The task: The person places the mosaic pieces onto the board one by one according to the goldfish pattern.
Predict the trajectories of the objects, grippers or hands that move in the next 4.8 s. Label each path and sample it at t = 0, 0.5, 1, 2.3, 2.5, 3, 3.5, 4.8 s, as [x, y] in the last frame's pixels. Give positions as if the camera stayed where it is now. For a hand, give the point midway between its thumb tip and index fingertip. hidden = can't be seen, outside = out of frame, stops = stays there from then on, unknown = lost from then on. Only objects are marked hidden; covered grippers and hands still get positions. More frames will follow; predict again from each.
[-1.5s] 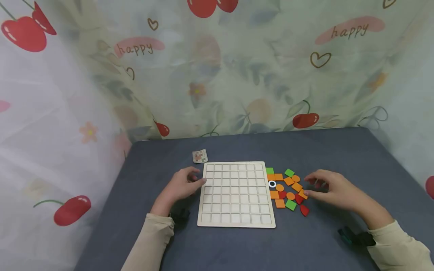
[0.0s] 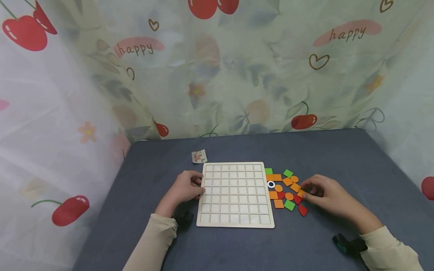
green square tile: [288, 173] [288, 173] [286, 172] [283, 171] [283, 170] [264, 176] [259, 182] [258, 182]
right hand: [298, 189] [289, 175] [281, 172] [278, 171] [278, 170] [260, 176] [255, 181] [267, 170]

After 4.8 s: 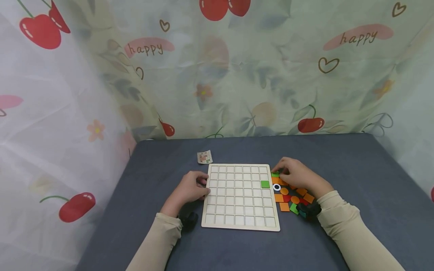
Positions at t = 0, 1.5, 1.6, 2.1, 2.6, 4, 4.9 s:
green square tile: [275, 175] [261, 180] [258, 182] stops
right hand: [273, 173] [258, 179] [256, 181] [254, 184] [258, 183] [277, 188] [292, 209]

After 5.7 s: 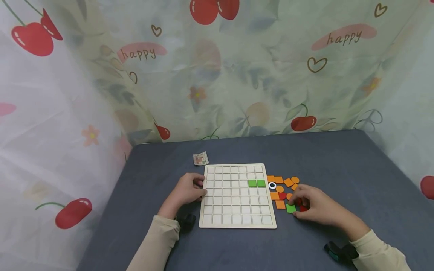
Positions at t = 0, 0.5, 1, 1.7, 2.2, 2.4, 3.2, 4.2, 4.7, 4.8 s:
green square tile: [291, 208] [290, 208] [268, 186] [253, 175] stops
right hand: [288, 207] [287, 206] [267, 186] [252, 174] [250, 173] [250, 174] [261, 171] [300, 193] stops

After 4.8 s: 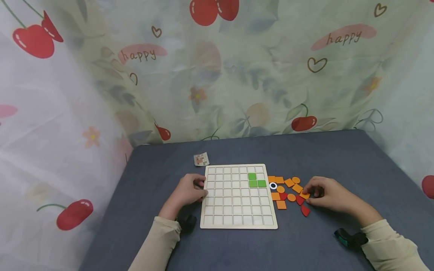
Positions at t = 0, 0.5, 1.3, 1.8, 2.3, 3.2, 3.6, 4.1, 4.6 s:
orange square tile: [304, 195] [303, 189] [251, 191] [245, 192] stops
right hand: [301, 195] [300, 190] [250, 190] [245, 191] [245, 191] [290, 182] [292, 187] stops

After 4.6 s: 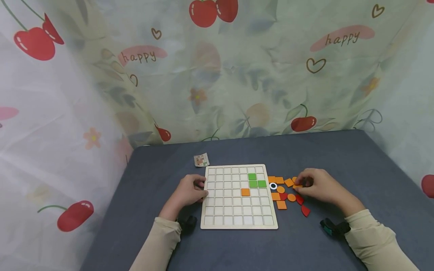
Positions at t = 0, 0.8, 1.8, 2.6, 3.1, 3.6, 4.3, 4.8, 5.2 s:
orange square tile: [297, 187] [260, 193] [246, 202] stops
orange square tile: [289, 182] [289, 182] [289, 182] [289, 182] [289, 182] [290, 182] [288, 182] [269, 184] [249, 204]
right hand: [292, 186] [258, 193] [245, 199] [263, 183] [286, 176] [286, 182] [286, 182] [268, 185] [250, 203]

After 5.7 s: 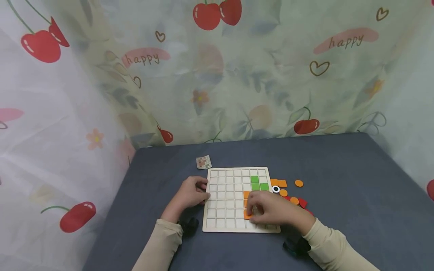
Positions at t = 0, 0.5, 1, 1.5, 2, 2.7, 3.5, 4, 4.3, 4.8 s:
orange square tile: [282, 183] [282, 183] [282, 183] [282, 183] [282, 183] [281, 183] [281, 182] [260, 184] [244, 191] [237, 195]
right hand: [248, 215] [247, 215] [248, 214] [250, 209] [279, 181] [279, 183] [279, 182] [259, 185] [244, 191] [238, 195]

